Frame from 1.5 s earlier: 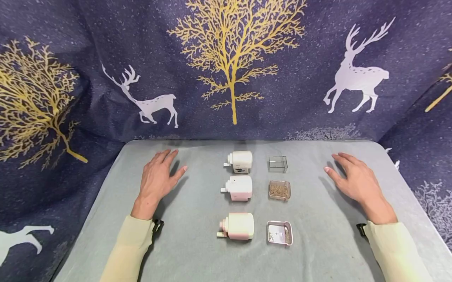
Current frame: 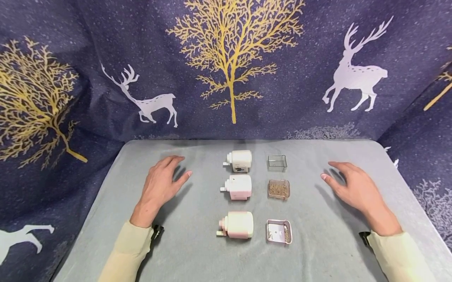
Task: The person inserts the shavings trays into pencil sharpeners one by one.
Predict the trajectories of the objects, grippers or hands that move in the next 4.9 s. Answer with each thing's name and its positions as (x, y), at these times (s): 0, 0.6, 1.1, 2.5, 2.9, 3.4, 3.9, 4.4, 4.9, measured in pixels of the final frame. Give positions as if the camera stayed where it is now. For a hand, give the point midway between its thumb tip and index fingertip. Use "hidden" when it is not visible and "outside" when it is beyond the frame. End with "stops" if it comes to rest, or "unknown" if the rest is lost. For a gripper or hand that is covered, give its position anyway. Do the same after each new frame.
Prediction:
left hand: (186, 166) (195, 170) (202, 174) (217, 190) (223, 197) (229, 205) (231, 211) (238, 220) (241, 225)
right hand: (326, 170) (319, 175) (313, 182) (299, 201) (294, 208) (290, 218) (285, 230) (283, 233) (283, 237)

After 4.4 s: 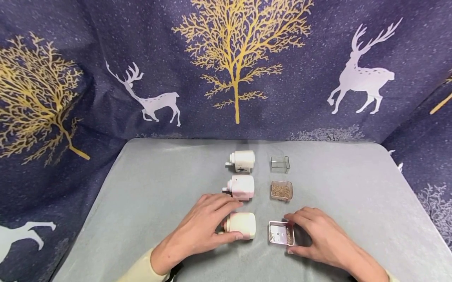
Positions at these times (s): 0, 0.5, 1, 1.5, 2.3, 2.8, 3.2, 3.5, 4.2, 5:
clear pink tray, nearly empty: (281, 233) (281, 233) (280, 234) (278, 233) (270, 233) (265, 232) (263, 232) (263, 232) stops
right hand: (286, 235) (286, 239) (285, 238) (283, 237) (274, 237) (270, 236) (267, 235) (266, 235) (264, 233) (261, 233)

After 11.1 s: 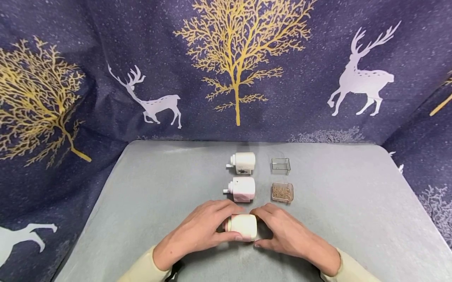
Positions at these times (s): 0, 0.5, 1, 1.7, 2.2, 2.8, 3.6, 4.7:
left hand: (243, 225) (235, 209) (231, 200) (229, 190) (233, 186) stops
right hand: (252, 231) (259, 218) (271, 205) (284, 191) (288, 191) (288, 194) (288, 195) (278, 196)

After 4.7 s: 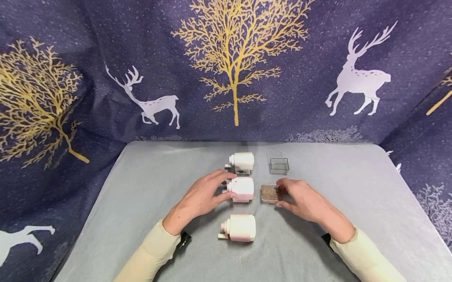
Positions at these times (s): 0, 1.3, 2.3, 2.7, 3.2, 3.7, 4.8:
clear tray with brown shavings: (272, 193) (263, 194) (259, 193) stops
right hand: (277, 196) (267, 196) (262, 197) (259, 196) (257, 196) (255, 196) (252, 198)

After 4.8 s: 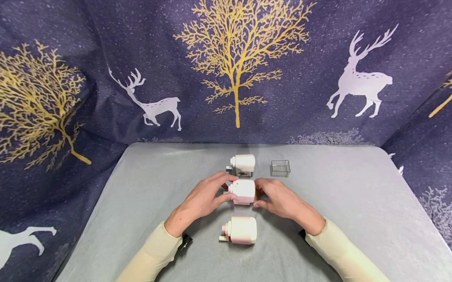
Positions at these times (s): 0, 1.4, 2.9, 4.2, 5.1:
left hand: (236, 188) (236, 189) (236, 189) (233, 183) (227, 171)
right hand: (253, 200) (249, 198) (249, 198) (259, 190) (278, 174)

